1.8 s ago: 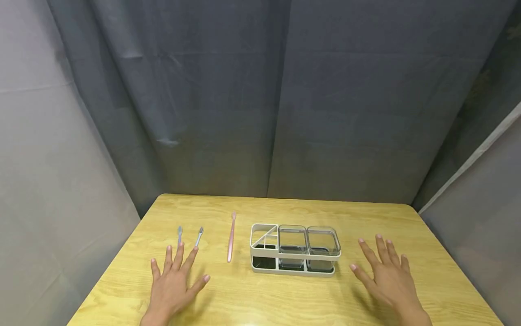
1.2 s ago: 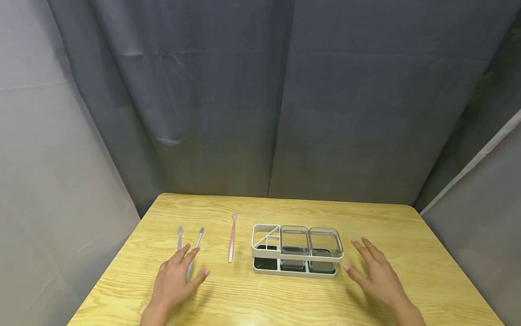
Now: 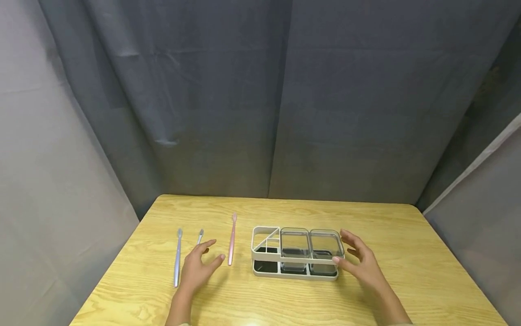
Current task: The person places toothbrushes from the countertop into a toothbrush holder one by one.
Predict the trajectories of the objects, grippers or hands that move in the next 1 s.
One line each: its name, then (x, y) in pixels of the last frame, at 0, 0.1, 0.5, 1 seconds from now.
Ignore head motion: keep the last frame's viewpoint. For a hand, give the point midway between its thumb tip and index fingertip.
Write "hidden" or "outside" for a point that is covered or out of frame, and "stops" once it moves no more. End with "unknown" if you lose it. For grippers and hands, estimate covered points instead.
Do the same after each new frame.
left hand: (229, 246) (230, 244) (232, 241) (238, 236)

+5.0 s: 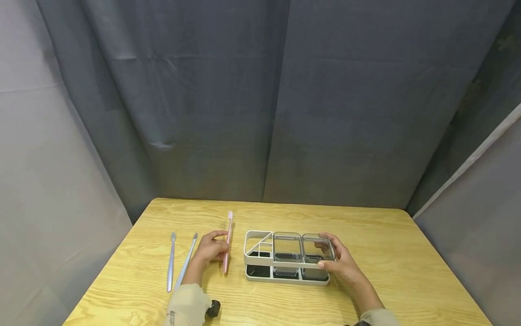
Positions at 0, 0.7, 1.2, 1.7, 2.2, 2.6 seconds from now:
pink toothbrush: (228, 243) (228, 244) (229, 241) (233, 232) (238, 226) (241, 221)
left hand: (236, 239) (235, 241) (237, 237) (242, 229) (248, 223) (250, 218)

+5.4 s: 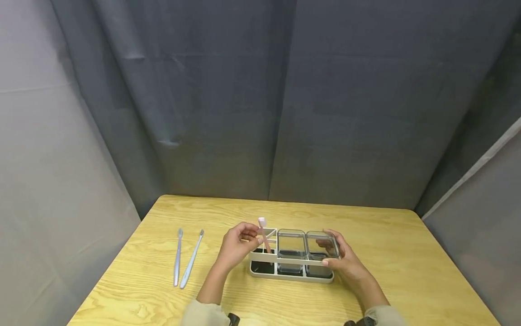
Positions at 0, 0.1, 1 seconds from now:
left hand: (266, 233) (263, 234) (243, 246)

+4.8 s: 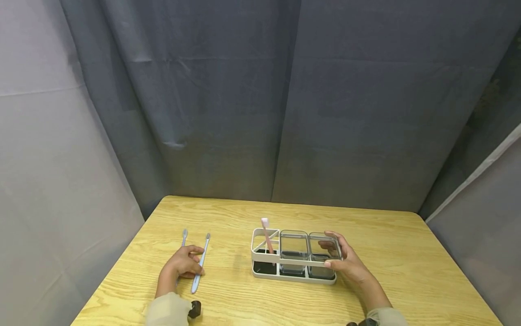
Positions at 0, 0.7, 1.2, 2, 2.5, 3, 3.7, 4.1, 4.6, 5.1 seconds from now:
light blue toothbrush: (202, 264) (204, 264) (210, 262) (221, 257) (224, 254) (229, 247) (234, 240) (237, 232) (241, 223) (248, 221)
left hand: (213, 259) (215, 258) (222, 255) (233, 250) (237, 245) (240, 240) (246, 233) (248, 228) (251, 220) (259, 221)

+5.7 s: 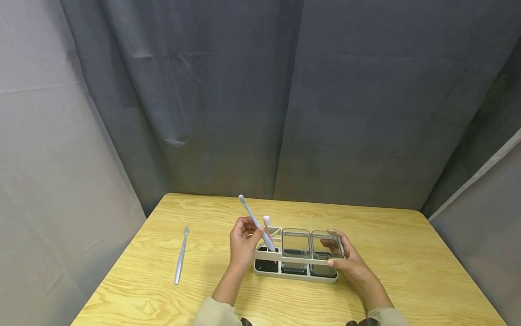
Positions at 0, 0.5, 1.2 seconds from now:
light blue toothbrush: (257, 224) (266, 234) (270, 242)
left hand: (267, 223) (273, 229) (274, 232)

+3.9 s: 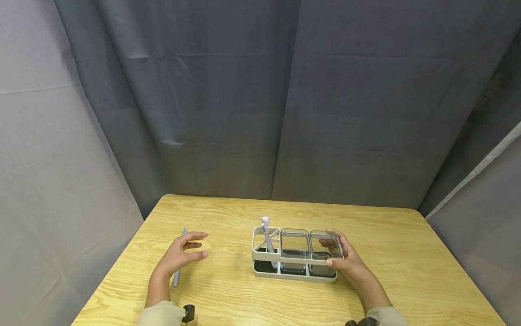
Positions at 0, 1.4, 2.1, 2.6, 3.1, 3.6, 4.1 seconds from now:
left hand: (216, 241) (194, 246) (192, 250) (191, 252) (188, 252) (193, 251) (194, 250)

